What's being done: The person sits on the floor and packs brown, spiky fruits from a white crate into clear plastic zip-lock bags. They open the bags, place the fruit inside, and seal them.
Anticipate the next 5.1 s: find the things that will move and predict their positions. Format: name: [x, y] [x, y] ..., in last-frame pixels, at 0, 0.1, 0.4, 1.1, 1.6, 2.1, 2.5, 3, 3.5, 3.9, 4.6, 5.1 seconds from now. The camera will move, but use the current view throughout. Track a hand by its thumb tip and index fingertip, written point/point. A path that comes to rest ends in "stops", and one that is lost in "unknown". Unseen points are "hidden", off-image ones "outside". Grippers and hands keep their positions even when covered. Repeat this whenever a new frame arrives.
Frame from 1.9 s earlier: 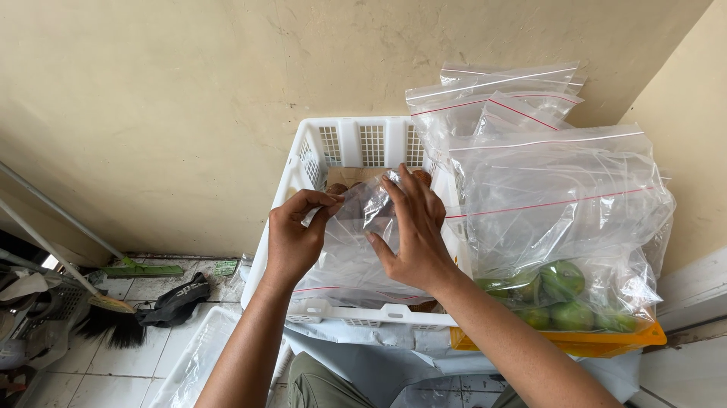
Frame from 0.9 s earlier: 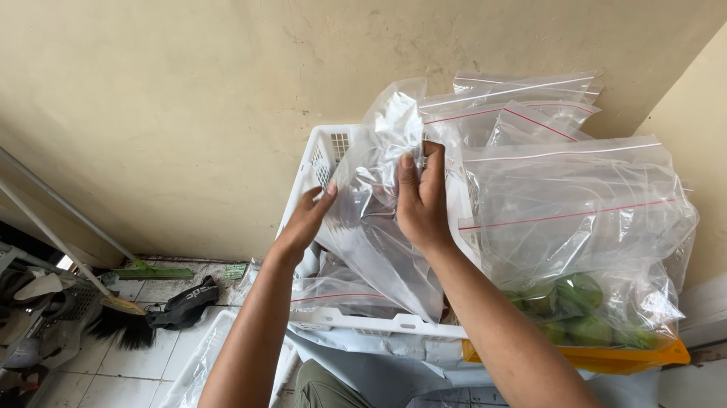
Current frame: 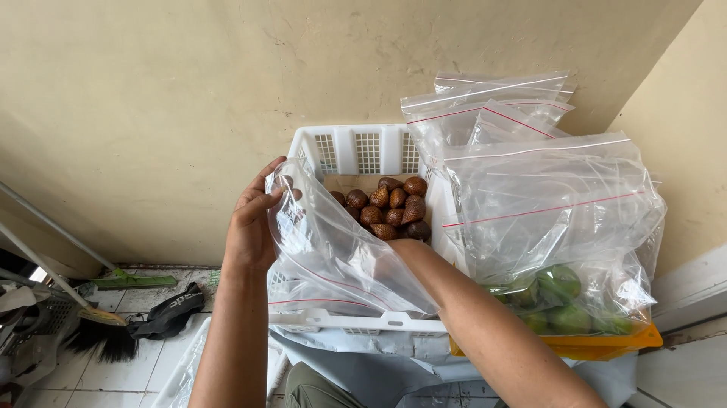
clear zip-lock bag with red seal: [338, 244] [338, 244] [367, 230] [356, 226] [370, 220] [373, 225] [371, 227] [371, 226] [371, 225] [358, 211] [365, 210] [325, 215]
left hand: [281, 193]/[287, 163] [280, 189]/[282, 162] [293, 188]/[281, 178] [325, 190]/[315, 196] [354, 204]/[278, 176] [355, 204]/[343, 193] [337, 205]/[344, 208] [337, 202]/[327, 201] [347, 202]/[337, 204] [334, 206]/[338, 209] [338, 220]/[364, 198] [237, 203]/[232, 202]
right hand: [383, 242]/[370, 227] [383, 242]/[370, 226] [376, 196]/[376, 191] [336, 247]/[349, 225] [362, 197]/[373, 208] [349, 210]/[343, 212] [345, 214]/[347, 198] [330, 233]/[342, 208] [347, 232]/[350, 227] [386, 191]/[375, 193] [380, 190]/[362, 180] [395, 205]/[404, 200]

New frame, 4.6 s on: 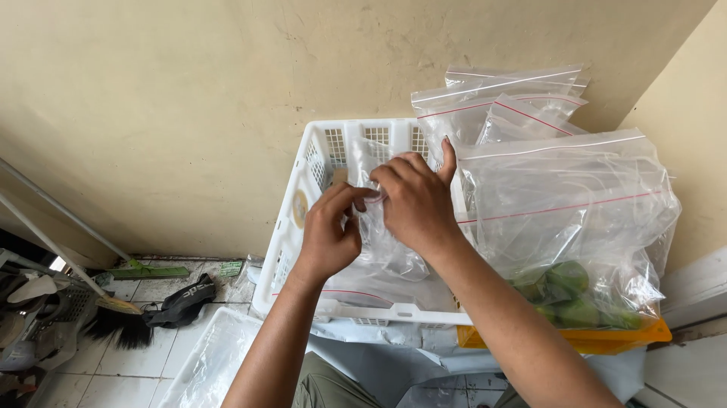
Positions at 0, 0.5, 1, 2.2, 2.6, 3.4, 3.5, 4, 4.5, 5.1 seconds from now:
clear zip-lock bag with red seal: [377, 210] [338, 214] [344, 220] [353, 216] [334, 246] [351, 237] [352, 238] [346, 234] [343, 228] [350, 235]
left hand: [351, 219]/[377, 197] [252, 201]/[247, 200] [269, 235]/[265, 240] [268, 225]/[269, 231] [238, 213]/[244, 227] [306, 237]/[293, 229] [294, 228]/[291, 232] [291, 238]/[276, 227] [264, 233]/[266, 224] [265, 226]/[270, 235]
right hand: [392, 189]/[375, 180] [406, 205]/[415, 200] [415, 211]/[417, 212] [425, 186]/[427, 182] [407, 263]/[403, 270] [418, 212]/[412, 206] [415, 212]/[410, 222] [400, 239]/[427, 235] [412, 202]/[421, 205] [424, 205]/[410, 202]

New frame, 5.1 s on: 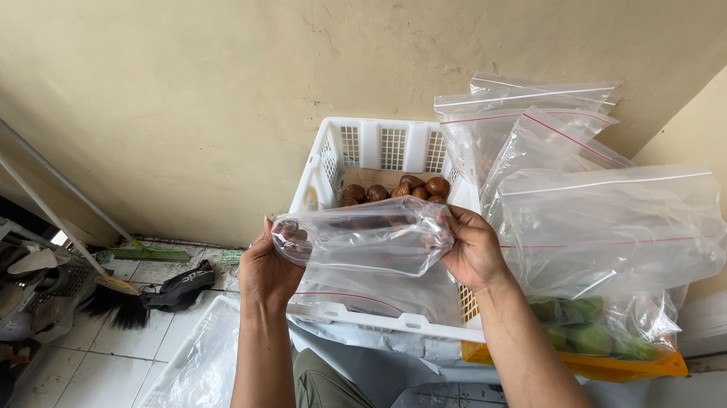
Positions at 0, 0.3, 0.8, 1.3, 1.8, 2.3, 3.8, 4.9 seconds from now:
clear zip-lock bag with red seal: [363, 236] [358, 244] [380, 219] [367, 232] [358, 241] [365, 215] [378, 222] [350, 257]
left hand: [277, 220]/[282, 229] [256, 227]/[263, 230] [309, 224]/[309, 226] [291, 245]/[290, 239] [271, 234]/[267, 239] [297, 221]/[287, 220] [317, 258]/[309, 252] [259, 248]/[266, 246]
right hand: [443, 211]/[428, 206] [444, 236]/[430, 240] [451, 199]/[458, 217] [443, 212]/[439, 202] [415, 258]/[422, 253] [434, 216]/[447, 214] [452, 204]/[465, 205] [437, 264]/[427, 271]

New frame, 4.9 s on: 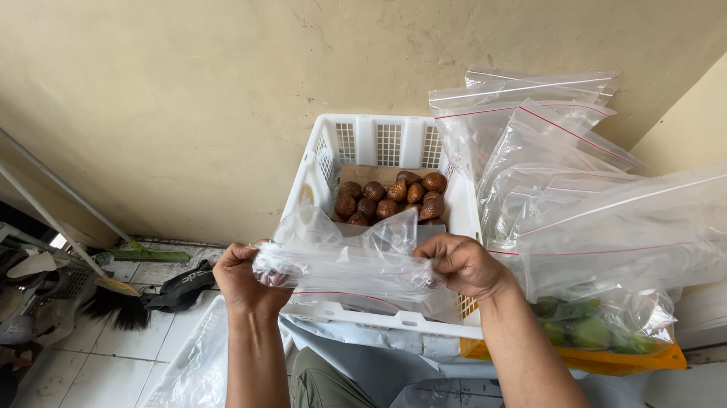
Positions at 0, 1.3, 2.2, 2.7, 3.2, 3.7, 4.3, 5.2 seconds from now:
clear zip-lock bag with red seal: [344, 258] [375, 229] [377, 216] [366, 216] [352, 220] [353, 213] [355, 202] [355, 202]
left hand: [252, 251]/[259, 249] [300, 249]/[316, 264] [315, 245]/[326, 211] [345, 252]/[346, 211] [339, 251]/[328, 217] [356, 226]/[347, 208] [378, 258]/[383, 244] [382, 264]/[384, 261]
right hand: [432, 264]/[422, 271] [448, 226]/[451, 219] [380, 256]/[391, 223] [363, 250]/[386, 227] [384, 230]/[367, 215] [390, 192]/[380, 189] [422, 247]/[420, 250] [398, 244]/[408, 230]

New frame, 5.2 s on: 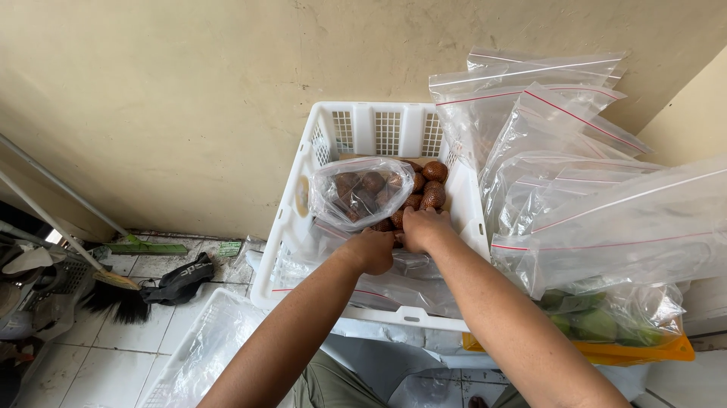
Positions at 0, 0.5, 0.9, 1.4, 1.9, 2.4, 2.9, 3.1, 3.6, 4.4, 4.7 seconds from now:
brown snake fruit: hidden hidden [404, 216] [391, 189] [397, 188] [382, 182] stops
brown scaly snake fruit: hidden hidden hidden hidden hidden hidden hidden hidden hidden [406, 227] [403, 207]
left hand: [385, 257]/[387, 254] [385, 260]/[389, 246] [392, 247]/[391, 220] [400, 195]/[384, 184] [355, 209]/[353, 194] [356, 211]/[339, 205] [358, 204]/[339, 206] [356, 202]/[347, 202] [396, 260]/[397, 243] [396, 250]/[396, 253] [406, 242]/[396, 199]
right hand: [401, 236]/[411, 221] [409, 236]/[406, 220] [393, 227]/[415, 209] [404, 178]/[400, 184] [390, 204]/[409, 177] [389, 196]/[378, 169] [398, 200]/[381, 182] [413, 181]/[409, 168] [421, 235]/[422, 235] [404, 244]/[416, 227] [382, 222]/[403, 207]

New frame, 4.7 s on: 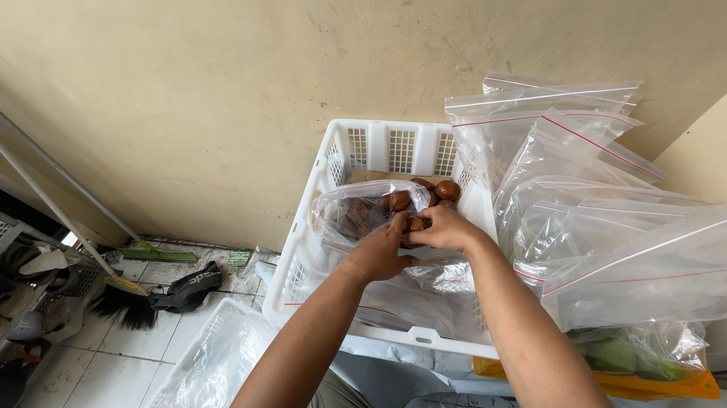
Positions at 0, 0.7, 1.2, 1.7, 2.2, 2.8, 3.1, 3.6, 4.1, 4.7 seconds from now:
brown scaly snake fruit: [416, 224] [399, 204] [387, 202] [382, 216] stops
brown snake fruit: hidden hidden hidden hidden hidden hidden [409, 244] [400, 213] [395, 213] [392, 195]
left hand: [418, 260]/[409, 216] [403, 220]/[389, 211] [362, 237]/[350, 231] [368, 225]/[346, 215] [403, 235]/[398, 245] [400, 267]/[398, 259] [400, 261]/[399, 256] [407, 230]/[391, 215] [366, 226]/[355, 213] [358, 211]/[340, 183]
right hand: [394, 238]/[415, 224] [403, 203]/[397, 205] [382, 208]/[390, 188] [412, 220]/[392, 193] [426, 237]/[431, 233] [410, 256]/[423, 230] [404, 262]/[418, 248] [395, 206]/[404, 216] [393, 208]/[402, 208] [413, 217]/[395, 176]

